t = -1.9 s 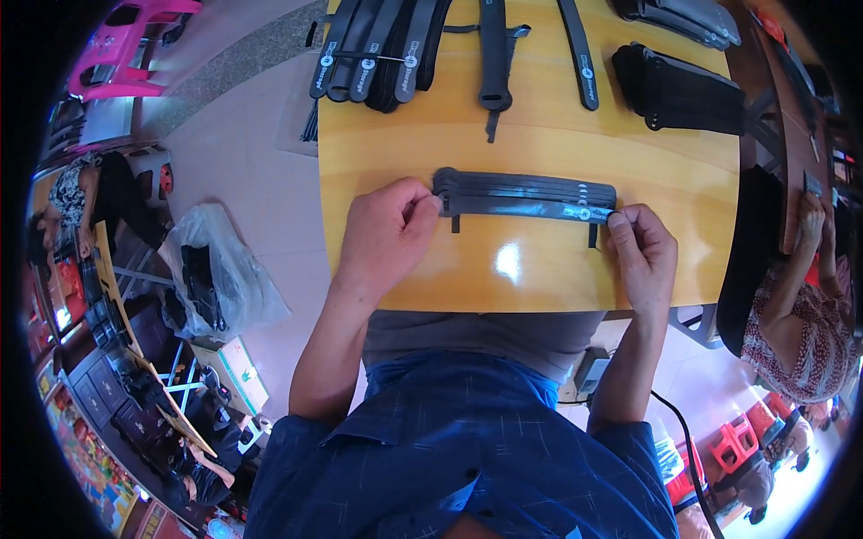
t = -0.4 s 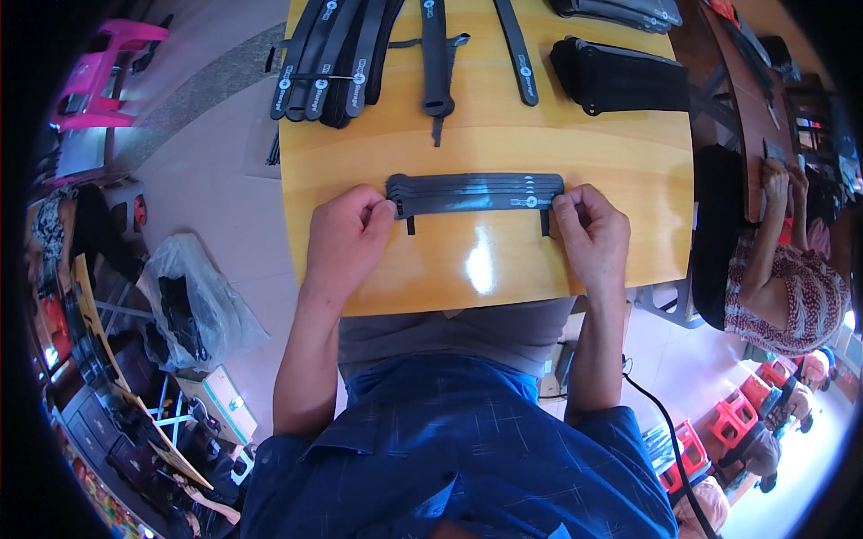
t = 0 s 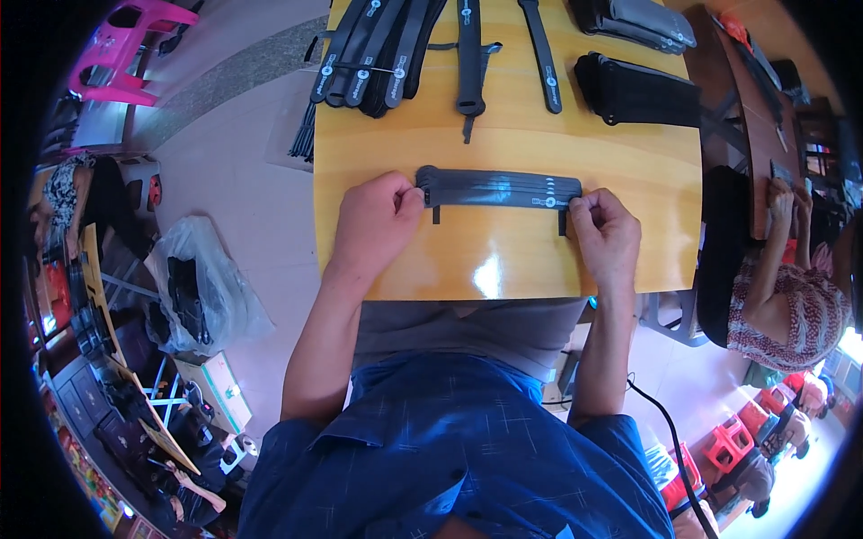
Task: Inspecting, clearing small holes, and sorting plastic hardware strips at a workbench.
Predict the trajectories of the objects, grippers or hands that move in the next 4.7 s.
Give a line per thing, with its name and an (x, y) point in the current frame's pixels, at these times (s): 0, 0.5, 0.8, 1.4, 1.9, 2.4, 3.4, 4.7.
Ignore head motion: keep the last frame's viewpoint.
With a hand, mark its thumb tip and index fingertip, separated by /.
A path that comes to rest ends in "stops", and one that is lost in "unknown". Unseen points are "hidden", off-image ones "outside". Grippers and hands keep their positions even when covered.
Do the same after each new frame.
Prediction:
gray logo strap with buckle: (542, 51) (542, 51) (542, 51) (542, 51) (542, 51) (542, 51) (541, 40) (603, 106)
left hand: (415, 191)/(411, 202) (419, 184)/(410, 193) (420, 210)/(407, 179) (517, 266)/(499, 183) (467, 254)/(437, 181) (468, 249)/(441, 178) (463, 250)/(441, 181) (495, 114)/(476, 61)
right hand: (577, 201)/(580, 211) (575, 193)/(580, 205) (576, 207)/(595, 188) (516, 232)/(530, 179) (518, 234)/(542, 179) (536, 232)/(577, 182) (536, 98)/(541, 79) (642, 159)/(635, 149)

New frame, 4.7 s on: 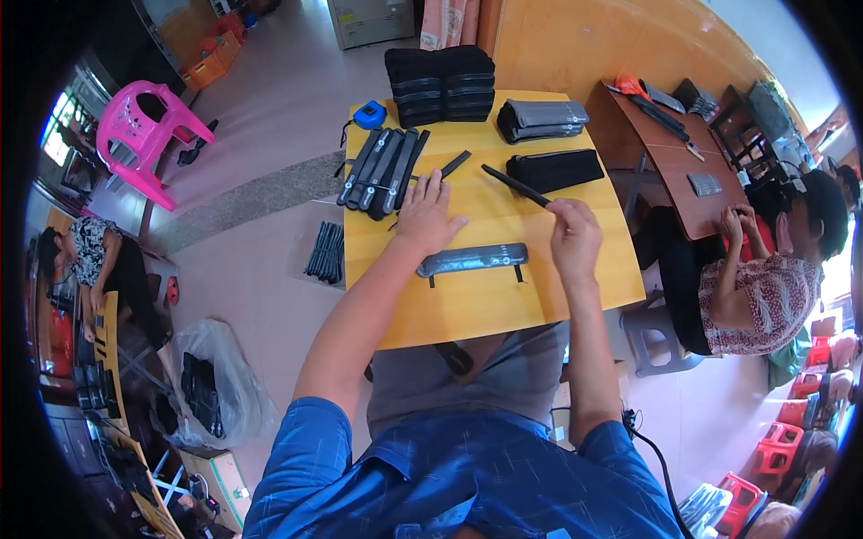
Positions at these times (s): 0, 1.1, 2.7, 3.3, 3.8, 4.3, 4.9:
gray logo strap with buckle: (519, 187) (544, 283) (482, 320) stops
thin stack of gray straps with tie: (445, 171) (431, 185) stops
left hand: (463, 219)/(445, 184) (377, 183)/(374, 184) (431, 333)/(429, 334) (439, 327)/(435, 331) (438, 325)/(434, 327) (435, 326)/(434, 316) (432, 329)/(429, 320)
right hand: (561, 215)/(553, 210) (541, 282)/(542, 264) (457, 323)/(461, 321) unknown

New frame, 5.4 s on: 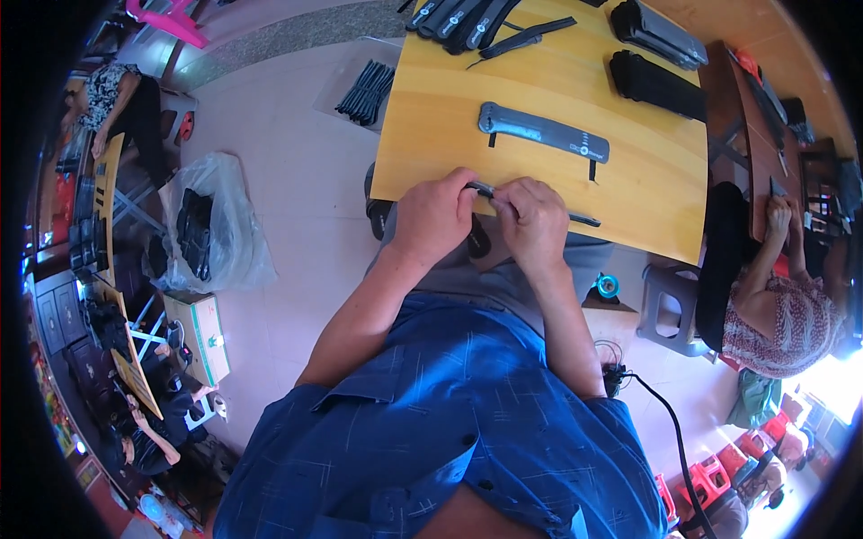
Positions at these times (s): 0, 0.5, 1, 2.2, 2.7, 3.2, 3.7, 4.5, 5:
gray logo strap with buckle: (534, 203) (533, 203) (562, 192) (594, 206) (589, 196) (572, 189) (509, 164) (462, 261) (481, 234)
black strap with buckle: hidden hidden hidden hidden hidden hidden hidden (354, 170) outside
left hand: (468, 192)/(473, 181) (459, 186)/(469, 177) (475, 184)/(488, 173) (508, 234)/(521, 230) (510, 228)/(514, 225) (522, 269)/(511, 258) (513, 282)/(487, 270) (269, 120)/(242, 126) outside/(298, 4)
right hand: (500, 200)/(503, 199) (499, 201)/(502, 202) (487, 233)/(497, 225) (514, 239)/(506, 249) (510, 233)/(500, 250) (520, 271)/(514, 278) (509, 254)/(498, 279) (516, 317)/(530, 316) (516, 291)/(517, 297)

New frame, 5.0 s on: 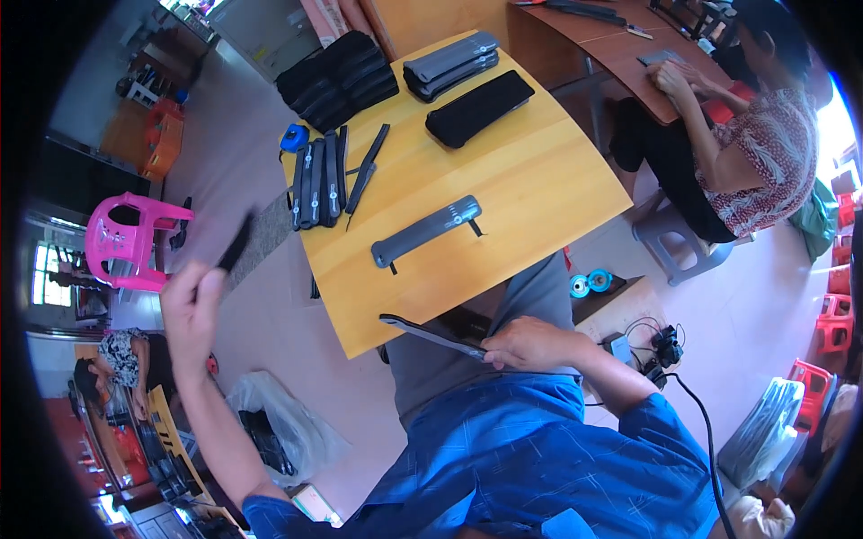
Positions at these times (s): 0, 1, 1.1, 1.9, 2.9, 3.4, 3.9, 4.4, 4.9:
gray logo strap with buckle: (434, 337) (515, 292) (520, 287) (469, 287) (440, 294) stops
black strap with buckle: (236, 247) (514, 142) stops
left hand: (213, 273)/(209, 289) (473, 170)/(455, 177) (470, 173)/(452, 178) (430, 333)/(425, 313) (393, 326)/(391, 322) (406, 323)/(401, 308) stops
right hand: (488, 358)/(499, 360) (530, 345)/(520, 350) (530, 341)/(518, 347) (443, 329)/(438, 333) (423, 307)/(419, 302) stops

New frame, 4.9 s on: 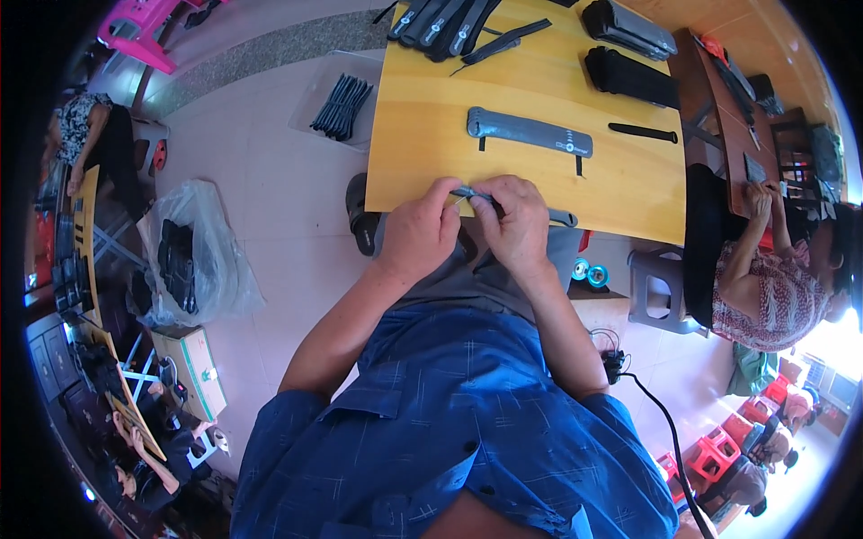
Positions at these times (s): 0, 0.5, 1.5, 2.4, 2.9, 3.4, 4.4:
gray logo strap with buckle: (512, 205) (514, 205) (515, 203) (511, 204) (516, 202) (577, 207) (575, 193)
left hand: (450, 208)/(456, 186) (451, 207)/(450, 191) (451, 195)/(454, 183) (441, 195)/(446, 186) (441, 194)/(453, 188) (490, 205)/(502, 195) (516, 264)/(500, 256)

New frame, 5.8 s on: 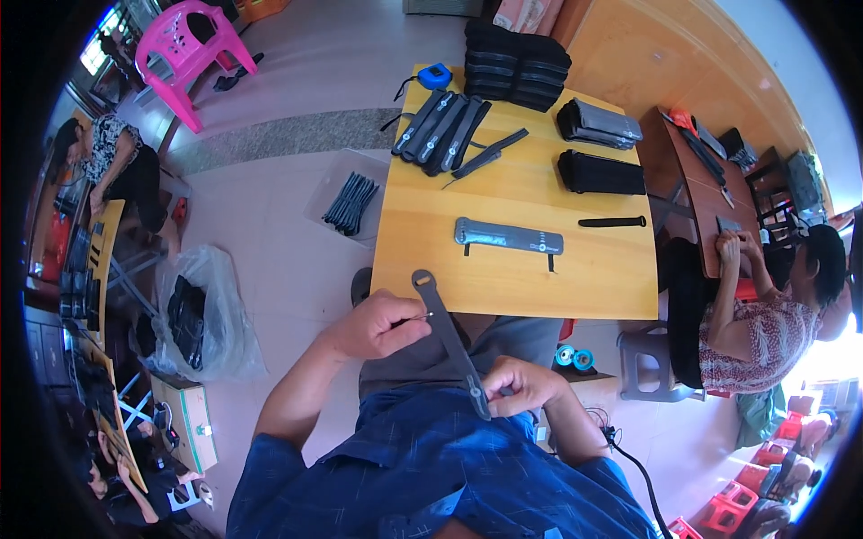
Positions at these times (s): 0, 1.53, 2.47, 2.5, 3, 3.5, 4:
gray logo strap with buckle: (450, 342) (515, 352) (510, 285) stops
black strap with buckle: hidden (280, 283) (323, 237) (323, 236) (385, 263) (524, 307) (613, 262)
thin metal pin: (427, 315) hidden (260, 247) (261, 247) (325, 259) (489, 306) (493, 305)
left hand: (434, 342)/(412, 343) (219, 251)/(230, 275) (270, 258)/(282, 278) (271, 258)/(282, 278) (329, 270)/(336, 283) (495, 318)/(480, 338) (497, 316)/(487, 334)
right hand: (485, 414)/(500, 411) (542, 410)/(552, 411) (465, 295)/(444, 293) (463, 292)/(441, 290) (443, 320)/(441, 307) (542, 302)/(542, 272) (621, 266)/(629, 252)

